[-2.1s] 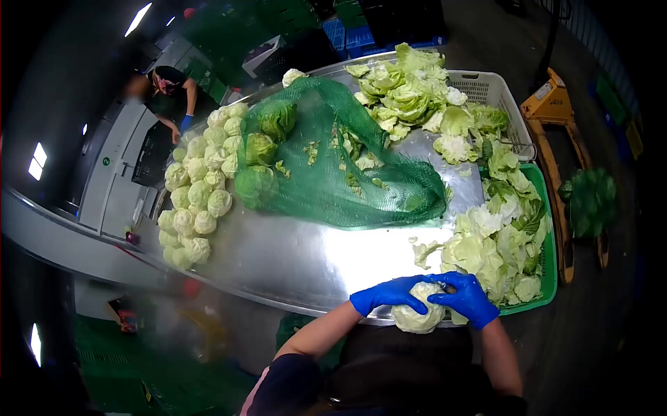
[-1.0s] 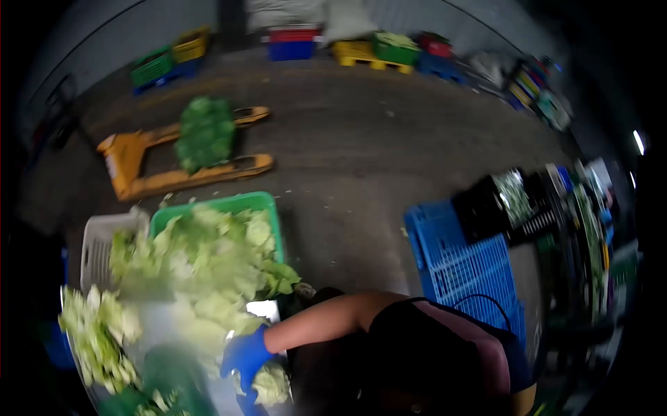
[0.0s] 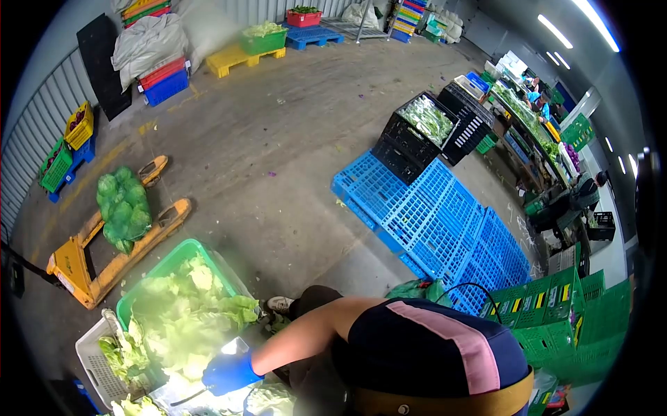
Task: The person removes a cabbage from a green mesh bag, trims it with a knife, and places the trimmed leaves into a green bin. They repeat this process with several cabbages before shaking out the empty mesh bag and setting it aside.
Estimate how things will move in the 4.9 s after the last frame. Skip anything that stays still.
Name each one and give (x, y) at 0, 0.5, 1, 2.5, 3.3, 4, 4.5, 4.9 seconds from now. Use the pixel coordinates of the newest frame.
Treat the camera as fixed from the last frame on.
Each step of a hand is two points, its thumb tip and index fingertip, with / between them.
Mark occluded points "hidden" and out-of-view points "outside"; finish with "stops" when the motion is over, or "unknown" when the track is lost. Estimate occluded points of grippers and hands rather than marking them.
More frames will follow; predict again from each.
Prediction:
curved knife: (192, 396) hidden hidden (213, 382) outside (237, 415) outside outside
right hand: (219, 393)/(216, 384) (264, 404)/(263, 397) (262, 408)/(268, 400) (221, 387)/(224, 384) outside outside outside outside

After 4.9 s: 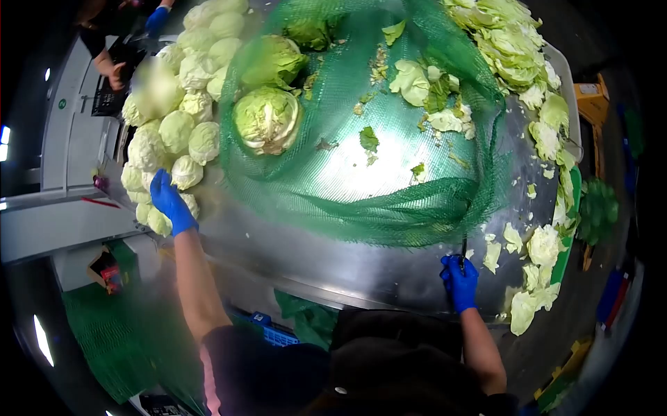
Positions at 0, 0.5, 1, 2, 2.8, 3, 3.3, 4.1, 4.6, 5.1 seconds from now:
large green cabbage: (267, 120) (265, 120) (316, 151) (454, 240) (473, 267) (479, 253) stops
curved knife: (464, 248) (463, 249) (463, 247) (505, 265) (558, 284) (555, 293) (549, 297) (560, 276) (568, 289) (565, 284)
bunch of loose cabbage leaves: (542, 262) (542, 262) (542, 262) (542, 262) (551, 249) (554, 250) (559, 255) (545, 250) (553, 247) (526, 225)
left hand: (165, 175)/(162, 170) (237, 94)/(239, 89) (277, 124)/(275, 121) (428, 267)/(422, 233) (471, 289)/(464, 250) (522, 315)/(544, 290) (544, 290)/(566, 262) (556, 258)/(545, 242) (555, 272)/(551, 260) (551, 211)/(557, 196)
right hand: (451, 259)/(446, 261) (453, 260)/(446, 263) (452, 260)/(445, 263) (486, 288)/(483, 276) (546, 289)/(544, 283) (539, 300)/(540, 295) (536, 304)/(537, 297) (559, 275)/(556, 273) (563, 294)/(568, 294) (530, 264)/(528, 265)

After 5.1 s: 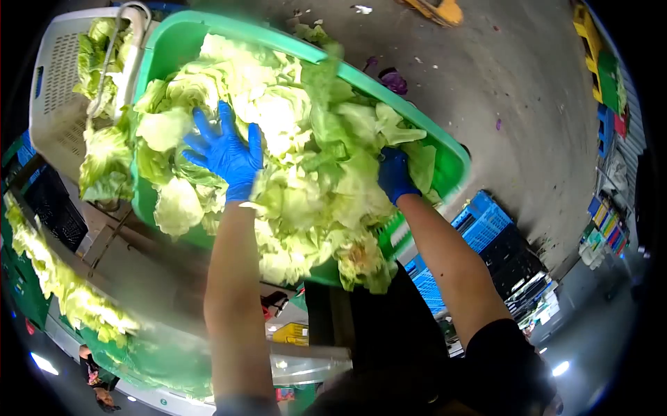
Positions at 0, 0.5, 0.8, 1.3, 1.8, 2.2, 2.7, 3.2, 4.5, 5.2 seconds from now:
curved knife: (452, 191) (428, 193) (414, 194) (381, 192) (346, 190) (388, 210) hidden hidden (275, 398) (265, 392)
bunch of loose cabbage leaves: (287, 161) (301, 160) (304, 188) (268, 148) (303, 173) (309, 189) (296, 160) (299, 164) (276, 245) (276, 245)
left hand: (258, 123)/(224, 101) (250, 132)/(234, 100) (279, 216)/(242, 154) (319, 162)/(303, 147) (309, 179)/(293, 140) (294, 212)/(262, 146) (272, 214)/(244, 154) (265, 216)/(242, 157) (252, 406)/(221, 399) (259, 406)/(225, 405)
right hand: (375, 157)/(377, 155) (373, 161)/(375, 150) (406, 205)/(412, 201) (319, 135)/(314, 131) (375, 208)/(377, 193) (391, 243)/(391, 245) (323, 207)/(326, 194) (323, 228)/(327, 220) (283, 399)/(274, 398) (269, 395)/(266, 390)

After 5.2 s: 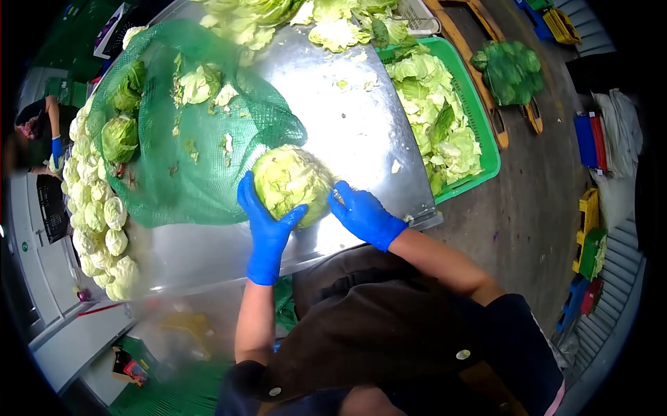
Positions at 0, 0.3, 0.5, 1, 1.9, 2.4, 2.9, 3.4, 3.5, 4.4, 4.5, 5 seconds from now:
large green cabbage: (292, 186) (289, 183) (290, 180) (296, 181) (358, 173) (340, 184) (321, 168) (328, 160) (321, 174) (319, 149) (327, 151) (330, 171)
curved knife: (336, 193) (335, 194) (340, 192) (338, 181) (397, 174) (381, 163) (335, 151) (330, 141) (329, 139) (322, 125) (324, 128) (334, 143)
cabbage stem end slice: hidden hidden hidden hidden (388, 147) (377, 137) (367, 128) (357, 119) (364, 135) hidden hidden hidden
left hand: (304, 207)/(250, 174) (301, 206)/(249, 173) (309, 205)/(250, 170) (312, 198)/(257, 165) (360, 187)/(312, 151) (333, 204)/(303, 152) (332, 186)/(278, 152) (336, 173)/(288, 135) (325, 199)/(286, 147) (342, 161)/(283, 124) (344, 163)/(285, 122) (331, 196)/(290, 130)
right hand: (334, 202)/(338, 194) (332, 202)/(337, 193) (333, 195)/(338, 193) (341, 187)/(340, 185) (395, 191)/(401, 155) (368, 172)/(372, 133) (347, 172)/(358, 124) (370, 114)/(380, 121) (389, 125)/(396, 123) (339, 138)/(351, 111) (344, 115)/(355, 104) (338, 162)/(343, 123)

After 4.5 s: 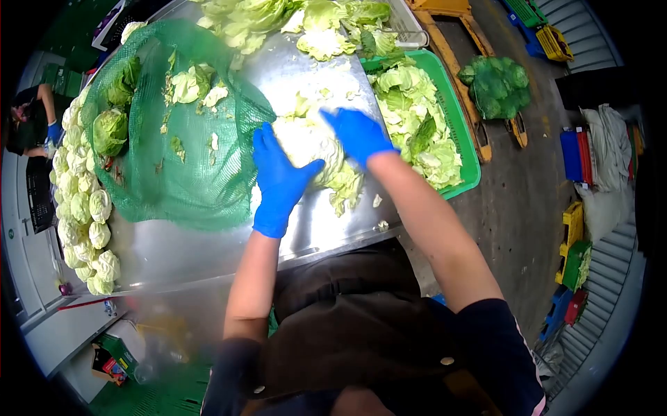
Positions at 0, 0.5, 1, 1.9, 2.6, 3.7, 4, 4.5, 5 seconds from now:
large green cabbage: (304, 154) (305, 173) (300, 152) (311, 177) (301, 153) (309, 162) (304, 173) (287, 168) (279, 185)
curved knife: (303, 132) (311, 146) (300, 130) hidden hidden hidden (345, 116) (338, 127) (324, 130)
left hand: (320, 166)/(266, 125) (305, 197)/(270, 132) (328, 165)/(267, 126) (303, 201)/(304, 143) (323, 159)/(268, 126) (333, 173)/(280, 136) (324, 193)/(273, 155) (311, 167)/(256, 149) (286, 202)/(251, 168)
right hand: (323, 120)/(334, 111) (314, 164)/(321, 127) (313, 145)/(326, 117) (344, 160)/(359, 125) (306, 114)/(324, 104) (332, 110)/(342, 109) (331, 124)/(344, 117) (324, 150)/(337, 128) (339, 154)/(337, 134)

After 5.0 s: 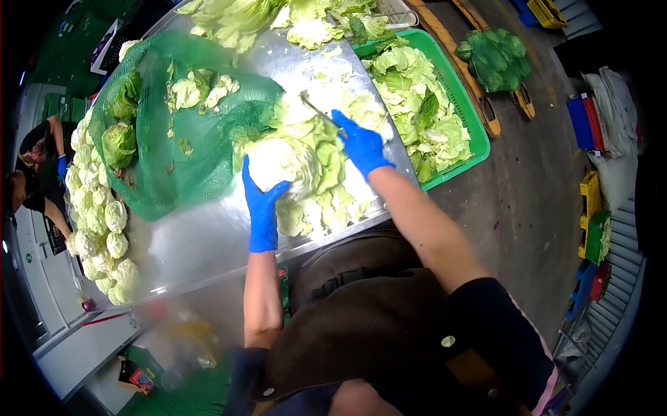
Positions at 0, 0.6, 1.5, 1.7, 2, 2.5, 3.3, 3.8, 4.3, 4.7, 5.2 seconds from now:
large green cabbage: (282, 168) (337, 169) (328, 145) (329, 143) (328, 142) (339, 135) (344, 160) (342, 164) (341, 169) (337, 161) (338, 169)
curved knife: (322, 113) (338, 126) (340, 112) (329, 138) (331, 135) (337, 129) (347, 120) (369, 150) (346, 142) (345, 127) (324, 137)
left hand: (289, 183)/(254, 156) (303, 148)/(284, 120) (351, 151)/(293, 127) (357, 149)/(299, 123) (353, 150)/(298, 126) (355, 154)/(302, 130) (354, 176)/(323, 139) (354, 181)/(325, 141) (361, 178)/(331, 145) (361, 168)/(325, 141) (365, 177)/(332, 148)
right hand: (340, 134)/(336, 115) (341, 150)/(337, 133) (355, 136)/(362, 104) (354, 149)/(347, 116) (352, 148)/(349, 118) (324, 101)/(351, 97) (375, 145)/(370, 118) (372, 165)/(366, 142) (366, 157)/(374, 145) (366, 146)/(369, 132) (354, 153)/(350, 121)

